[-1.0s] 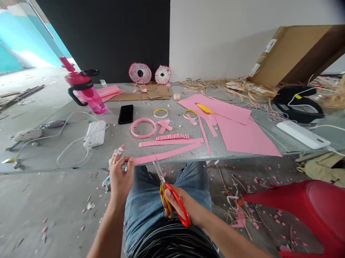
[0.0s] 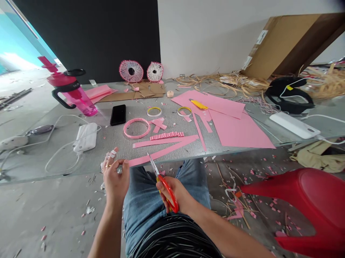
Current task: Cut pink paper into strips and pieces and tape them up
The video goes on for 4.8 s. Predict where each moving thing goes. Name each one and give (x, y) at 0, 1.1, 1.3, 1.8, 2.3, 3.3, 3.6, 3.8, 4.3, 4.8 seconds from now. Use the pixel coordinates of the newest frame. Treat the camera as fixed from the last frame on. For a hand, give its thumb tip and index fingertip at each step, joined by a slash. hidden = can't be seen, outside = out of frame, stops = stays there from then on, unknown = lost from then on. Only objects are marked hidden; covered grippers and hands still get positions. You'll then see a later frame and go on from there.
scissors with red and yellow handles: (163, 183) (197, 192) (202, 190) (192, 179) (191, 173) (234, 129) stops
pink paper strip: (162, 153) (173, 147) (173, 153) (170, 157) (152, 150) (178, 184) (173, 183) (172, 189) (175, 194) (167, 186)
left hand: (126, 160)/(128, 165) (153, 161)/(154, 158) (151, 162)/(154, 163) (149, 164)/(153, 165) (140, 160)/(143, 159) (159, 169)/(167, 172) (158, 170)/(164, 168) (163, 175)/(164, 178) (170, 190)/(174, 197) (163, 176)/(167, 180)
right hand: (157, 181)/(159, 189) (195, 190)/(183, 199) (197, 185)/(188, 196) (186, 174)/(184, 187) (184, 173)/(183, 182) (168, 175)/(170, 180) (172, 176)/(172, 180) (167, 182)/(167, 187) (171, 164)/(168, 166) (186, 170)/(187, 177)

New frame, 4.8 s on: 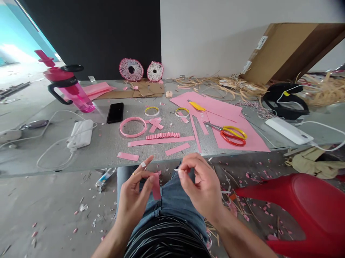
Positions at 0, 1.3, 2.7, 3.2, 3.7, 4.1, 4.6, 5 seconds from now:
pink paper strip: (156, 186) (162, 181) (122, 150) stops
pink paper strip: (177, 149) (177, 149) (174, 159) (161, 166) (159, 186) (166, 194) (170, 185) (161, 194)
left hand: (155, 176)/(159, 180) (159, 175)/(164, 172) (113, 144)/(113, 143) (161, 172)/(167, 169) (150, 173)/(161, 179) (158, 182)/(167, 186) (165, 189)/(170, 191) (160, 182)/(167, 186)
right hand: (178, 171)/(177, 178) (164, 174)/(165, 179) (176, 158)/(172, 161) (165, 169)/(161, 166) (170, 164)/(164, 164) (166, 166)/(163, 169) (160, 170)/(161, 174) (174, 174)/(176, 180)

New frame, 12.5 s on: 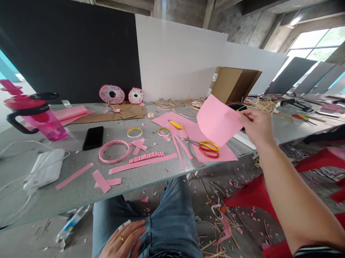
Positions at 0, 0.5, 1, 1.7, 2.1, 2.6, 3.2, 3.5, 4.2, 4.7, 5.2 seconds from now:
yellow utility knife: (176, 125) (176, 125) (176, 125) (176, 125) (176, 125) (175, 125) (178, 118) (170, 127) (139, 175) (134, 176) (135, 174)
pink paper sheet: (218, 120) (191, 228) (143, 226) (146, 193) (152, 194) stops
right hand: (236, 116)/(234, 116) (218, 205)/(215, 207) (196, 195)/(193, 202) (178, 197)/(174, 192) (179, 126)/(180, 124) (178, 129)/(180, 128) (184, 115)/(182, 119) (184, 126)/(182, 129) (147, 176)/(143, 178) (144, 178)/(136, 177) (145, 180)/(139, 178)

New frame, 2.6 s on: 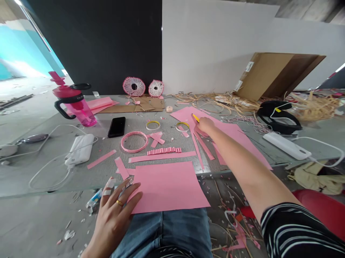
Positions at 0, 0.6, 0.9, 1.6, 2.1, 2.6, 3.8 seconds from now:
yellow utility knife: (197, 119) (204, 111) (204, 121) (158, 168) (154, 168) (153, 166) (156, 168)
left hand: (130, 201)/(142, 196) (133, 199)/(144, 195) (135, 199)/(146, 194) (131, 195)/(147, 185) (134, 192)/(148, 183) (135, 191)/(146, 183) (136, 190)/(146, 176)
right hand: (198, 124)/(200, 123) (207, 109)/(205, 113) (210, 121)/(206, 125) (164, 169)/(160, 170) (161, 170)/(153, 168) (161, 172)/(156, 169) (165, 171)/(159, 169)

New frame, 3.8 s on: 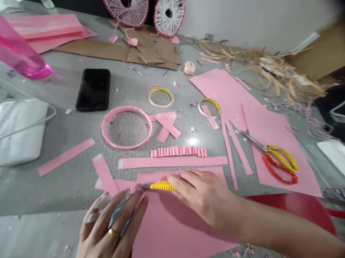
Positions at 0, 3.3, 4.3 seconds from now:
yellow utility knife: (163, 186) (269, 185) (167, 193)
right hand: (177, 189)/(167, 182) (266, 186)/(250, 179) (181, 192)/(169, 187)

